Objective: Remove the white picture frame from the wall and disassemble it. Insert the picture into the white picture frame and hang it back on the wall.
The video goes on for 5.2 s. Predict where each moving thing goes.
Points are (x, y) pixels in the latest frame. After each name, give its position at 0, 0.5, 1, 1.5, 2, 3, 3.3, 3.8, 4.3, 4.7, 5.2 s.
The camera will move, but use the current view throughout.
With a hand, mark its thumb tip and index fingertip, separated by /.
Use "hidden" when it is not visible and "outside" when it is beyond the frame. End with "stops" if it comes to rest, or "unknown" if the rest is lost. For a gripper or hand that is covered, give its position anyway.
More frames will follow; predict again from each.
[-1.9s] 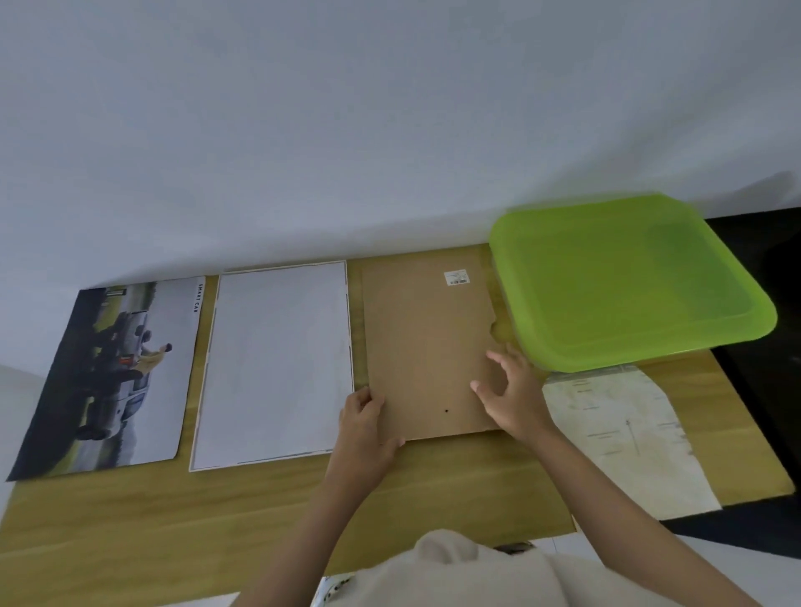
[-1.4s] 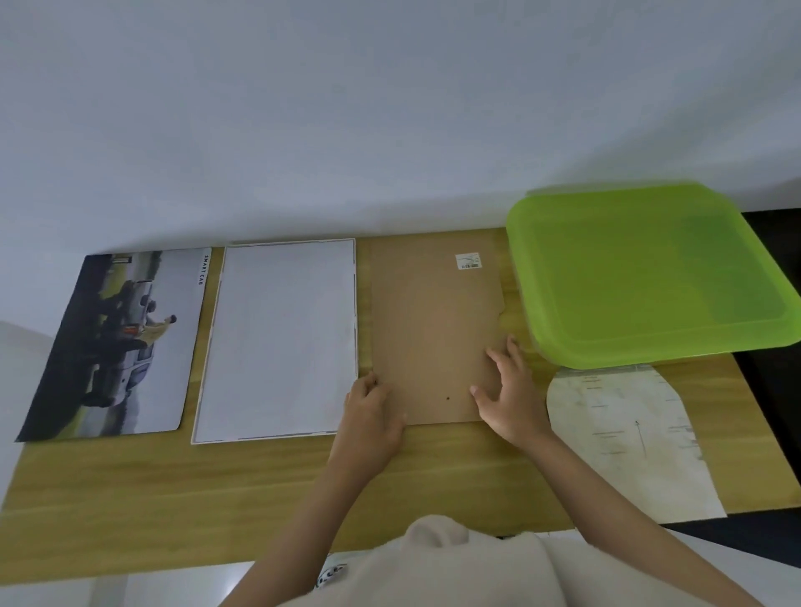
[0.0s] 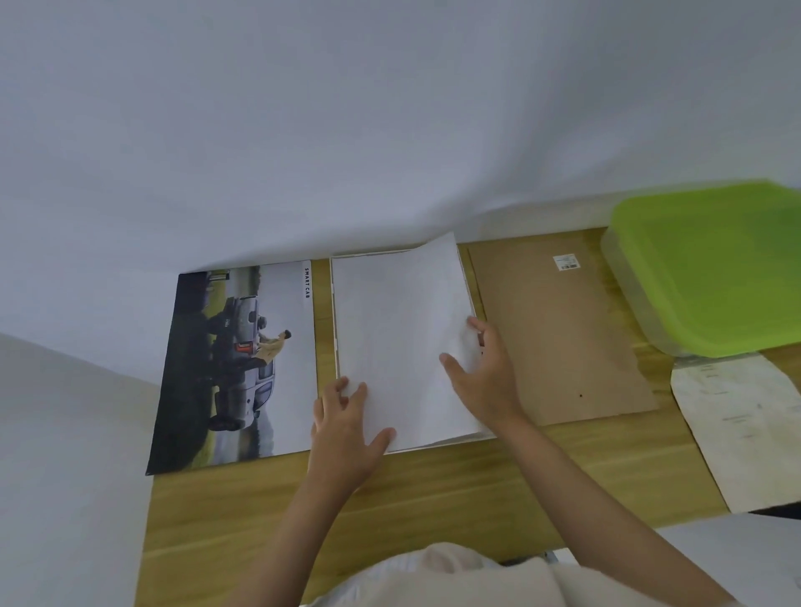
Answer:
blank white paper sheet: (407, 343) (410, 347) (441, 328) (560, 372) (717, 446) (706, 419) (700, 417) (716, 404) stops
left hand: (395, 423)/(362, 379) (395, 422)/(363, 377) (374, 407)/(353, 367) (445, 405)/(461, 364) (634, 404)/(640, 387) (670, 377)/(659, 359) (681, 380)/(662, 362) (633, 376)/(619, 344) (294, 420)/(277, 398) (184, 467)/(161, 439) (174, 463)/(158, 438)
right hand: (443, 354)/(467, 318) (439, 263)/(440, 235) (501, 241)/(520, 197) (710, 324)/(744, 292) outside outside outside (800, 400)/outside (421, 382)/(421, 365) (283, 417)/(304, 376) (304, 389)/(299, 362)

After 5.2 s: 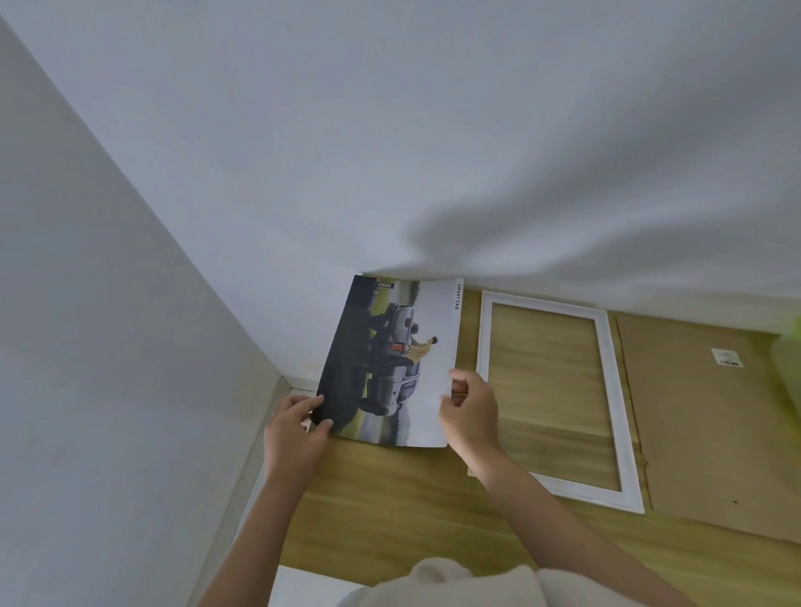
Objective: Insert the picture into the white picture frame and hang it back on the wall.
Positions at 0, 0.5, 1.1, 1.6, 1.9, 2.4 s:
large car picture: (390, 359) (492, 367) (547, 390) (548, 388) (550, 387) (569, 391)
left hand: (329, 422)/(322, 397) (429, 448)/(423, 415) (492, 460)/(490, 433) (487, 459)/(486, 436) (486, 459)/(486, 442) (558, 448)/(554, 436)
right hand: (449, 397)/(449, 371) (566, 422)/(569, 393) (624, 445)/(631, 422) (612, 442)/(624, 420) (609, 448)/(623, 424) (683, 449)/(690, 433)

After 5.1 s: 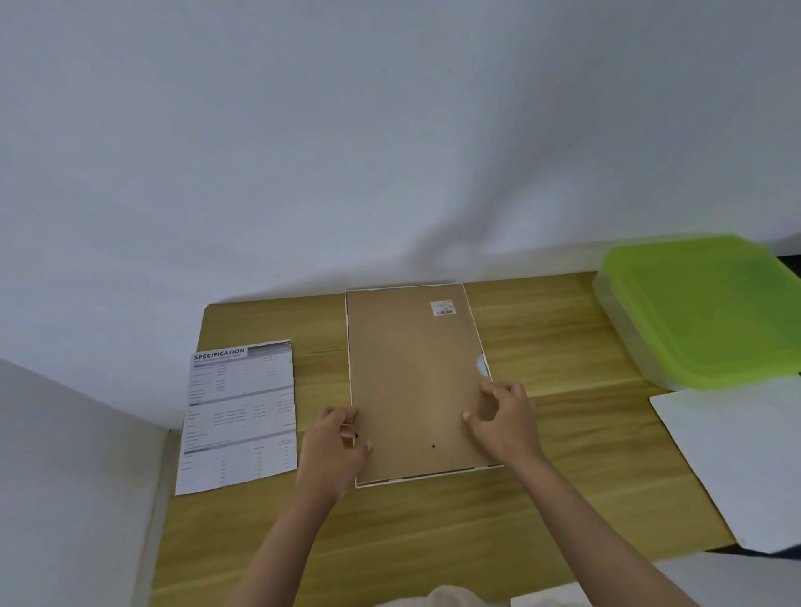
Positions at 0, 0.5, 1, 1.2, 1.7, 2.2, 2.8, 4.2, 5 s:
large car picture: hidden hidden hidden hidden hidden hidden hidden (504, 337) (517, 254)
large white picture frame: (418, 380) (418, 381) (419, 381) (419, 381) (421, 381) (419, 380) (422, 380) (499, 335) (508, 256)
left hand: (370, 441)/(357, 408) (372, 442)/(361, 393) (387, 453)/(363, 395) (390, 462)/(363, 395) (390, 462)/(361, 393) (384, 463)/(360, 397) (384, 461)/(364, 406) (486, 452)/(480, 380) (377, 339)/(379, 281)
right hand: (465, 411)/(481, 384) (468, 426)/(484, 387) (472, 431)/(484, 388) (480, 449)/(483, 389) (471, 380)/(476, 348) (453, 338)/(461, 310) (464, 409)/(470, 372) (533, 335)/(572, 285) (627, 286)/(656, 235)

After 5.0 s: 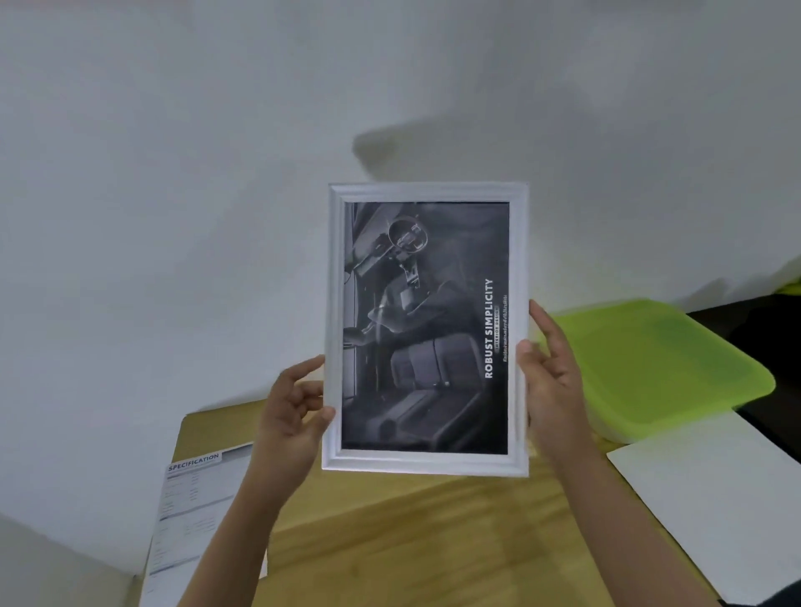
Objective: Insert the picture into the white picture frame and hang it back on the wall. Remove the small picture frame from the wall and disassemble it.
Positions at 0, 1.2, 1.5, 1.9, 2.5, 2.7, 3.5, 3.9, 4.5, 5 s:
large car picture: (425, 327) (410, 12) (403, 11) (404, 7) (385, 10) stops
large white picture frame: (425, 329) (413, 10) (406, 5) (407, 2) (388, 13) stops
small white rounded picture frame: hidden outside outside outside outside outside outside (718, 14) (624, 290) (590, 384)
small truck picture with printed table on back: hidden outside outside outside outside outside outside (722, 8) (621, 291) hidden
left hand: (331, 412)/(328, 362) (322, 120)/(312, 54) (321, 117)/(306, 58) (325, 121)/(305, 62) (536, 12)/outside outside outside (594, 150)/(622, 38) (605, 290)/(598, 249) (552, 334)/(546, 311)
right hand: (519, 342)/(525, 301) (513, 28)/outside (502, 54)/(514, 13) (502, 54)/(514, 13) (639, 5)/outside outside outside (785, 11)/outside (597, 305)/(613, 280) (578, 360)/(555, 345)

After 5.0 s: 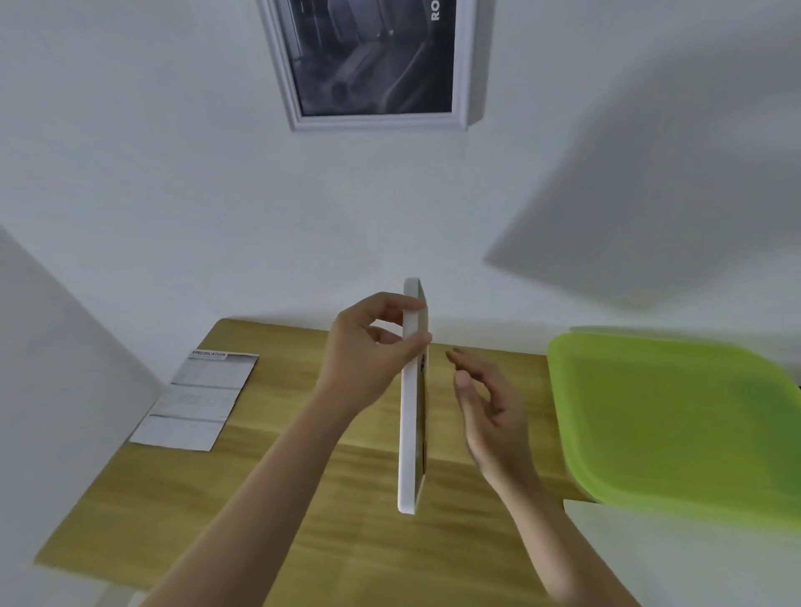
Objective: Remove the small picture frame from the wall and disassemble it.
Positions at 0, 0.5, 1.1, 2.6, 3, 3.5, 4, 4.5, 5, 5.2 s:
small white rounded picture frame: (412, 394) (370, 423) (350, 456) (338, 438) (338, 447) (337, 446) (333, 431) (330, 425) stops
small taped brown backing board: (423, 400) (374, 421) (352, 455) (342, 438) (343, 430) (338, 428) (332, 416) (411, 411) (465, 443) (463, 443)
left hand: (430, 334)/(426, 307) (327, 376)/(328, 346) (333, 532)/(294, 453) (307, 506)/(287, 441) (306, 508)/(286, 433) (306, 506)/(290, 438) (300, 488)/(280, 423) (381, 485)/(360, 417) (440, 501)/(417, 452) (438, 503)/(418, 457)
right hand: (457, 373)/(449, 351) (406, 410)/(432, 369) (372, 439)/(404, 410) (371, 409)/(399, 388) (373, 400)/(397, 375) (362, 468)/(389, 416) (351, 482)/(382, 420) (428, 466)/(466, 418) (482, 492)/(518, 451) (483, 494)/(517, 453)

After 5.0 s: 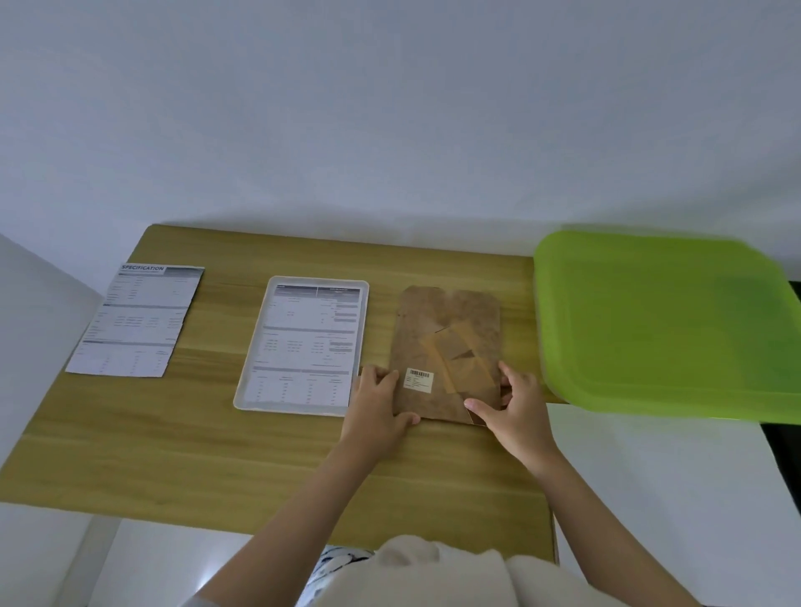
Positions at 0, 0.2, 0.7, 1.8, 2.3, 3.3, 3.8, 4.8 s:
small truck picture with printed table on back: (307, 345) (307, 345) (307, 345) (280, 328) (331, 370) (640, 543) (641, 524) (447, 451)
left hand: (421, 412)/(397, 364) (419, 413)/(398, 369) (299, 363)/(290, 334) (261, 366)/(257, 336) (298, 406)/(303, 378) (564, 545)/(569, 518) (572, 530)/(570, 496) (140, 372)/(139, 350)
right hand: (464, 400)/(501, 358) (464, 402)/(500, 360) (376, 356)/(386, 336) (338, 341)/(337, 324) (403, 383)/(408, 370) (668, 530)/(670, 510) (654, 511)/(667, 484) (222, 355)/(234, 337)

